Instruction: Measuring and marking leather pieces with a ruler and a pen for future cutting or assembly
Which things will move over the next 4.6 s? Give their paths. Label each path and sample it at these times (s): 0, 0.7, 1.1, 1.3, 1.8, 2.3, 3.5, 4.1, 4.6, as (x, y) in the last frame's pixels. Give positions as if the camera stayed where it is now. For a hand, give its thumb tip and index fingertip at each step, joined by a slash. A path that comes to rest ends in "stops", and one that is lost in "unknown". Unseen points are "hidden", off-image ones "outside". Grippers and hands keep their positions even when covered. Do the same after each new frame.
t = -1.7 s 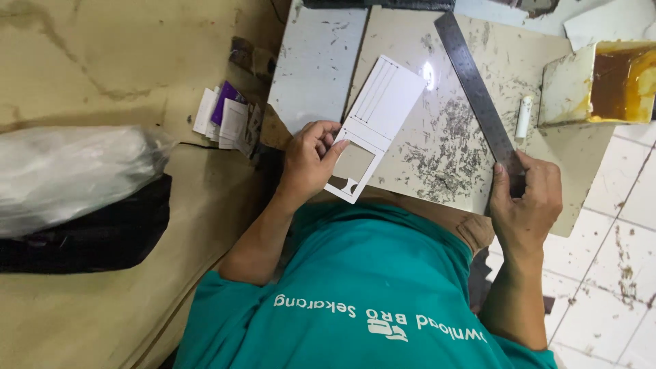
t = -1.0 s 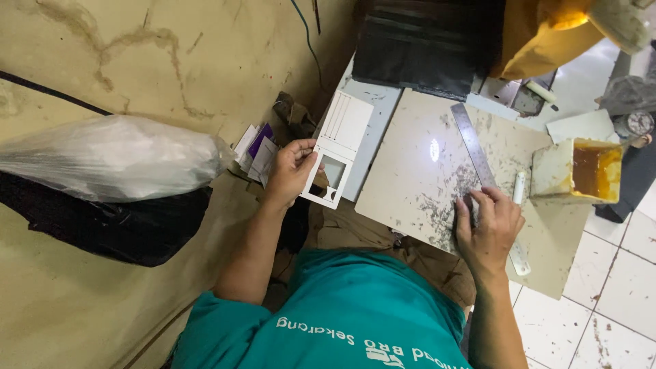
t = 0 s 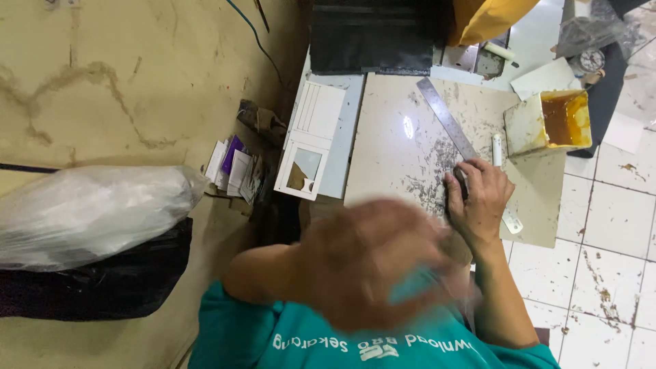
steel ruler: (470, 156) (465, 156) (469, 163) (432, 168) (440, 170) (441, 169) (424, 174) (426, 169) (418, 177)
left hand: (448, 287)/(443, 256) (393, 197)/(395, 190) (392, 188)/(398, 176) (409, 185)/(416, 173) (364, 155)/(367, 144) (352, 151)/(359, 137) (416, 182)/(416, 159) (402, 202)/(405, 185) (374, 203)/(376, 189)
right hand: (449, 175)/(459, 165) (485, 209)/(501, 202) (510, 219)/(504, 217) (487, 215)/(478, 215) (478, 216)/(491, 204) (475, 212)/(489, 201) (458, 213)/(465, 210) (440, 221)/(445, 223) (441, 191)/(442, 189)

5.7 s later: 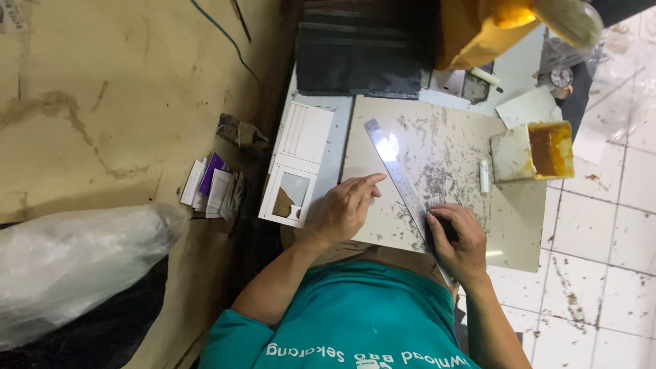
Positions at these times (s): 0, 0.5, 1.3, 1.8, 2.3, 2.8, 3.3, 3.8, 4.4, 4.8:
right hand: (429, 214)/(431, 212) (395, 44)/(397, 18) unknown

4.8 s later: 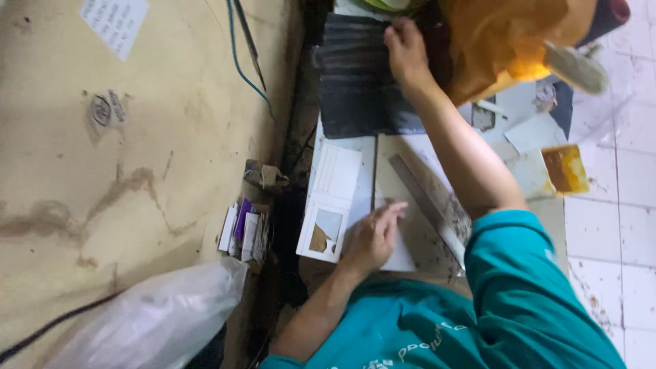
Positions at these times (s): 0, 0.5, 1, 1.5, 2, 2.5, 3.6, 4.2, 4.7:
black pen: hidden (491, 196) (497, 209) (495, 211) (501, 216) stops
square glue container: (550, 172) (550, 172) (550, 172) (550, 172) (550, 172) (550, 172) (550, 172) (545, 181) (550, 146)
white paper sheet: (534, 133) (534, 133) (534, 133) (534, 133) (534, 133) (591, 151) (583, 164) (573, 169) (580, 130)
left hand: (395, 219)/(405, 205) (413, 226)/(420, 211) (430, 243)/(431, 217) (449, 246)/(443, 211) (449, 247)/(446, 211) (450, 246)/(447, 207) stops
right hand: (390, 31)/(391, 23) (486, 227)/(485, 215) (502, 236)/(505, 228) (504, 237)/(503, 232) (585, 189)/(600, 183) (602, 148)/(600, 152) (610, 177)/(641, 165) (564, 149)/(558, 119) (565, 127)/(564, 99)

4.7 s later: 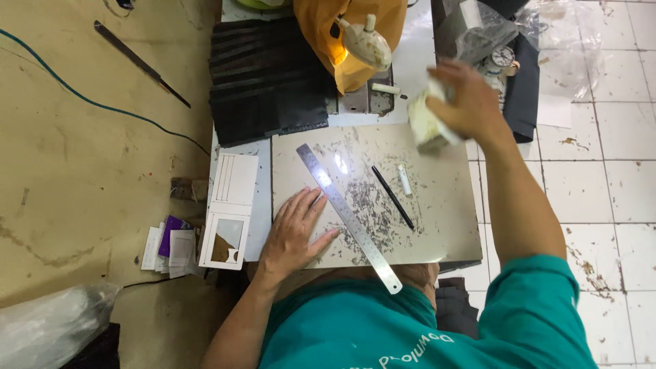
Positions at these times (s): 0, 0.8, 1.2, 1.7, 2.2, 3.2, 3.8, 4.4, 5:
black pen: (393, 197) (393, 197) (393, 197) (393, 197) (393, 197) (393, 197) (393, 197) (393, 197) (405, 191)
square glue container: (435, 120) (423, 63) stops
white paper sheet: (441, 100) (432, 41) stops
small white stick: (405, 179) (405, 179) (405, 179) (405, 179) (407, 184) (437, 22) (437, 24) (439, 24) hidden
small white stick: (385, 88) (385, 88) (384, 93) (422, 24) (425, 31) (425, 31) (425, 31) (425, 31) hidden
right hand: (426, 100)/(423, 71) (401, 69)/(407, 73) (393, 99)/(392, 94) (428, 28)/(427, 21) (419, 182)/(410, 177) (451, 33)/(440, 13) (453, 16)/(438, 10) outside/(456, 35) (404, 191)/(404, 182)

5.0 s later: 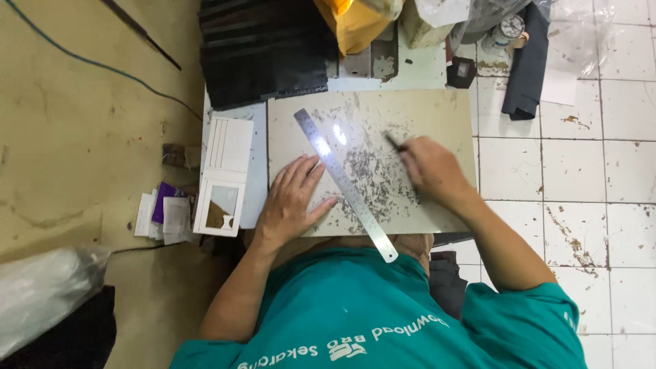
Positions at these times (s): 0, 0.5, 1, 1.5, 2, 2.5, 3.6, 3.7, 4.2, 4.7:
steel ruler: (345, 186) (342, 182) (418, 173) stops
black pen: (403, 161) (390, 239) (439, 249) (395, 228) (363, 222) (350, 220) (354, 214) (354, 216) (345, 218) hidden
left hand: (335, 203)/(323, 168) (333, 208)/(321, 172) (332, 209)/(321, 175) (317, 197)/(320, 183) (322, 179)/(329, 194) (336, 170)/(339, 179) (323, 175)/(325, 164) (333, 178)/(330, 166) (330, 185)/(329, 184) (358, 184)/(355, 181)
right hand: (402, 161)/(403, 152) (381, 245)/(384, 223) (421, 245)/(433, 220) (382, 208)/(370, 191) (362, 200)/(339, 178) (330, 211)/(324, 174) (335, 201)/(331, 166) (334, 203)/(333, 167) (335, 218)/(329, 176) (378, 213)/(367, 183)

